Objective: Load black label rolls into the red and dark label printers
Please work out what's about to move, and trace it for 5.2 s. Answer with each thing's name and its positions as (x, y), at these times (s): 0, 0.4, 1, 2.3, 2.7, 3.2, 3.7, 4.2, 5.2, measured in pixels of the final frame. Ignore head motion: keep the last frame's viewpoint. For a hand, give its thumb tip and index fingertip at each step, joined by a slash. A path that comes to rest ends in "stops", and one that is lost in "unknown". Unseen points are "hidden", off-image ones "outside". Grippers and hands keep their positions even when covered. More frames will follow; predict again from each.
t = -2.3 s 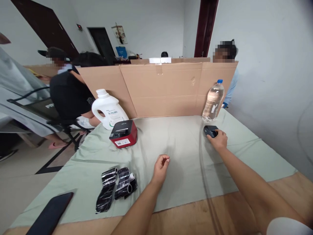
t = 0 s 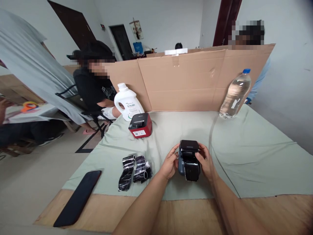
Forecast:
dark label printer: (189, 159) (193, 167) (187, 168) (186, 169) (186, 169) (186, 167) stops
black label roll with thick white core: (192, 168) (191, 169) (191, 169) (191, 172) (189, 170) (148, 175) (126, 180) (112, 181) hidden
black label roll with long tail: (128, 166) (128, 166) (128, 166) (128, 166) (128, 166) (128, 166) (128, 166) (128, 166) (148, 177)
left hand: (181, 153)/(181, 144) (184, 155)/(185, 152) (181, 151)/(181, 154) (186, 164)/(187, 161) (186, 163)/(189, 157) (154, 175)/(158, 164) (129, 179)/(132, 170) (123, 166)/(123, 160) (142, 181)/(152, 164)
right hand: (197, 152)/(196, 144) (201, 147)/(200, 155) (193, 150)/(193, 156) stops

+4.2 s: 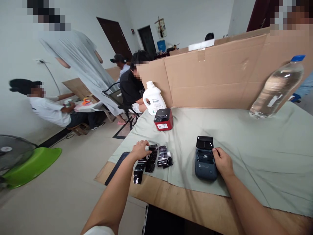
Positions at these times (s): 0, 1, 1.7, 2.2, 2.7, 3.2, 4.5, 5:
dark label printer: (206, 162) (206, 161) (207, 163) (207, 163) (206, 162) (207, 164) (210, 151) (215, 146)
black label roll with long tail: (152, 155) (172, 162) (207, 158) (207, 156) (207, 159) hidden hidden hidden
left hand: (149, 152)/(149, 147) (167, 164)/(175, 153) (208, 158)/(208, 153) (206, 157)/(208, 150) (210, 158)/(210, 154) (199, 148)/(199, 148) (207, 159)/(198, 140) (201, 149)/(200, 148)
right hand: (213, 149)/(212, 153) (214, 149)/(212, 152) (213, 148)/(210, 147) (214, 148)/(210, 146) (214, 148)/(210, 147) (215, 147)/(212, 150) (209, 159)/(213, 144) (221, 143)/(217, 144)

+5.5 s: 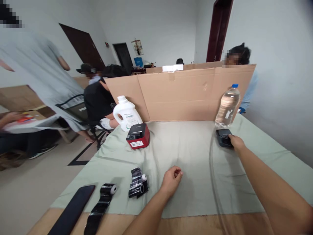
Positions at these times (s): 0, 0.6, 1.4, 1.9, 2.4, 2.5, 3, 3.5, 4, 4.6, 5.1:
dark label printer: (208, 150) (226, 139) stops
red label printer: (138, 136) (141, 135) (177, 155) (186, 169) stops
wide black label roll: hidden hidden hidden hidden hidden hidden hidden (185, 169) (184, 169) (146, 173) (129, 173)
left hand: (182, 173)/(182, 172) (151, 132)/(138, 129) (180, 163)/(170, 148) (192, 191)/(182, 168) (172, 170)/(175, 159) (172, 173)/(176, 156) (175, 174)/(171, 149) (171, 172)/(176, 156) (185, 167)/(186, 162) (152, 166)/(156, 157) (130, 168)/(134, 158)

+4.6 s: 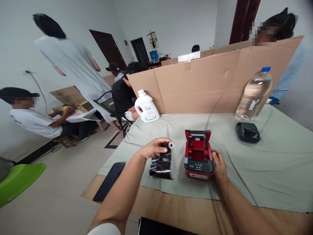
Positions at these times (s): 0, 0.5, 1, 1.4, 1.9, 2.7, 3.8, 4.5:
black label roll with thick white core: (134, 171) (134, 171) (132, 174) (161, 186) (201, 157) (198, 160) hidden hidden
wide black label roll: (164, 155) (149, 156) (146, 164) stops
left hand: (168, 151)/(172, 144) (149, 153)/(152, 145) (130, 174)/(137, 168) (156, 191)/(164, 186) (200, 156)/(202, 152) (185, 137)/(184, 130) (184, 154)/(185, 143) (189, 160)/(186, 143)

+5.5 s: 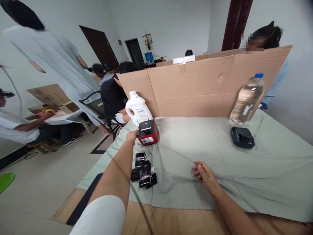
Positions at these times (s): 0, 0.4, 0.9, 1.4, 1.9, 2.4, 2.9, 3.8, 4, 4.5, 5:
dark label printer: (242, 137) (242, 137) (239, 135) (224, 142) (190, 167) (195, 172) (197, 172) (200, 173) (199, 172) (197, 174) (201, 174)
left hand: (139, 129)/(138, 129) (175, 146)/(176, 145) (193, 166)/(193, 166) (194, 166)/(193, 164) (191, 172)/(181, 150) (189, 170)/(188, 151) (188, 164)/(187, 151) (189, 170)/(188, 153) (189, 168)/(189, 154) (196, 180)/(189, 153) (190, 169)/(191, 155)
right hand: (199, 164)/(194, 164) (194, 169)/(193, 171) (231, 138)/(239, 131) (221, 148)/(229, 138) (200, 173)/(199, 165) (198, 171)/(206, 158) (200, 171)/(206, 156) (206, 170)/(206, 154) (205, 166)/(205, 154) (201, 174)/(203, 153) (207, 171)/(205, 153)

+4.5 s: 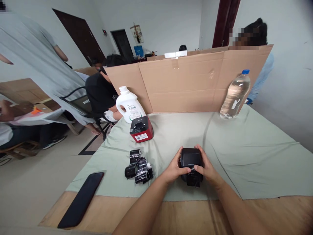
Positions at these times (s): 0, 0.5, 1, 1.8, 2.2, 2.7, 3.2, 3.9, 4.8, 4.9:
dark label printer: (191, 164) (195, 165) (194, 165) (194, 172) stops
black label roll with long tail: hidden hidden hidden (195, 167) (197, 167) (199, 171) (132, 196) (129, 205) stops
small black label roll with thin core: (142, 177) (142, 177) (142, 177) (142, 177) (142, 177) (142, 177) (142, 177) (142, 177) (195, 162) (195, 164)
left hand: (191, 170)/(184, 147) (185, 161)/(185, 148) (184, 161)/(184, 149) (184, 159)/(184, 158) (195, 168)/(195, 164) (195, 168)/(196, 161) (131, 189)/(138, 180) (140, 161)/(146, 156) (191, 160)/(196, 159) (190, 162)/(196, 161)
right hand: (195, 164)/(197, 146) (201, 161)/(198, 146) (200, 164)/(198, 145) (200, 153)/(198, 160) (199, 152)/(199, 161) stops

